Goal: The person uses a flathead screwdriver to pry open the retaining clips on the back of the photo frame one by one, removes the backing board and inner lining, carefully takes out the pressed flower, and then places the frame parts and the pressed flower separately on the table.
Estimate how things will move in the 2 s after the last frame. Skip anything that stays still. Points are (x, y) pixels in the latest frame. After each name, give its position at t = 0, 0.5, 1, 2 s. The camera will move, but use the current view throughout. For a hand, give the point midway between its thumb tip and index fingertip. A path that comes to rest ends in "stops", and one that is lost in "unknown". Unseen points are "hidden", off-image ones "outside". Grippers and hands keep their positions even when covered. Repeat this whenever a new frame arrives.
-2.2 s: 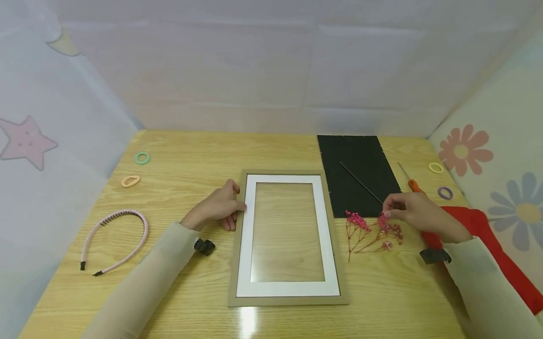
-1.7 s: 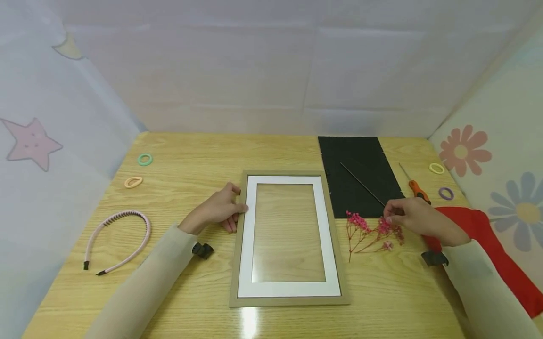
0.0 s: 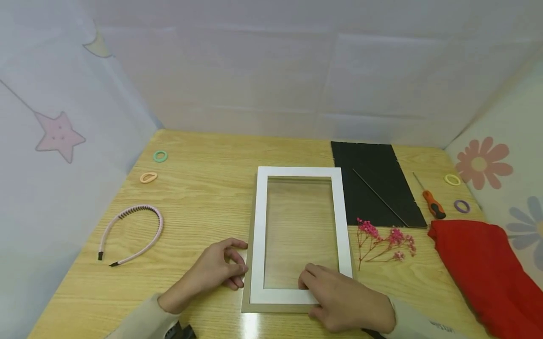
white mat board: (300, 232) (297, 237) (295, 232) (230, 144)
right hand: (300, 302) (295, 297) (295, 291) (226, 197)

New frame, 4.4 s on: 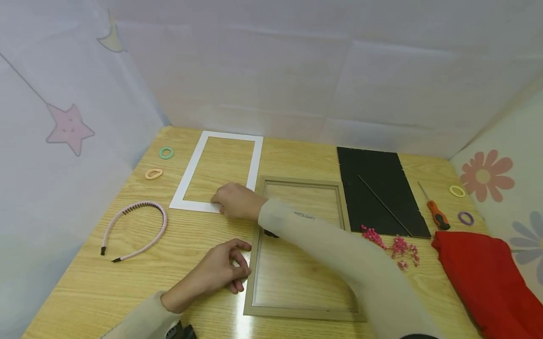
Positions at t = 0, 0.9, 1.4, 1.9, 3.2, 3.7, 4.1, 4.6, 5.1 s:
clear plastic sheet: (301, 252) (301, 252) (301, 252) (301, 252) (306, 238) (306, 237) (305, 237) (303, 239) (308, 239)
right hand: (212, 209) (308, 233) (357, 264) (352, 286) (353, 268) (356, 267) (354, 270) (349, 263) (342, 247)

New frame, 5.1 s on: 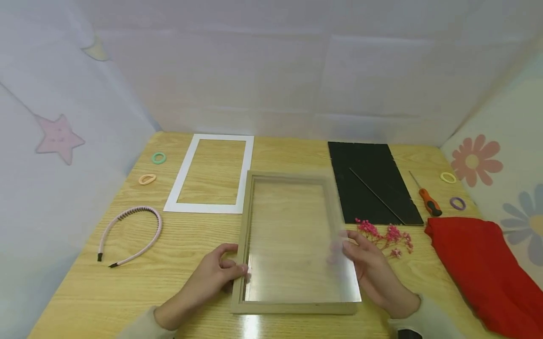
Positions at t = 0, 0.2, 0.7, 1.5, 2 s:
wooden photo frame: (292, 239) (291, 240) (293, 247) (296, 252) (296, 252)
clear plastic sheet: (298, 233) (299, 237) (303, 238) (340, 191) (338, 127)
left hand: (237, 257) (238, 260) (239, 263) (236, 243) (244, 225)
right hand: (334, 239) (330, 244) (342, 241) (373, 208) (356, 129)

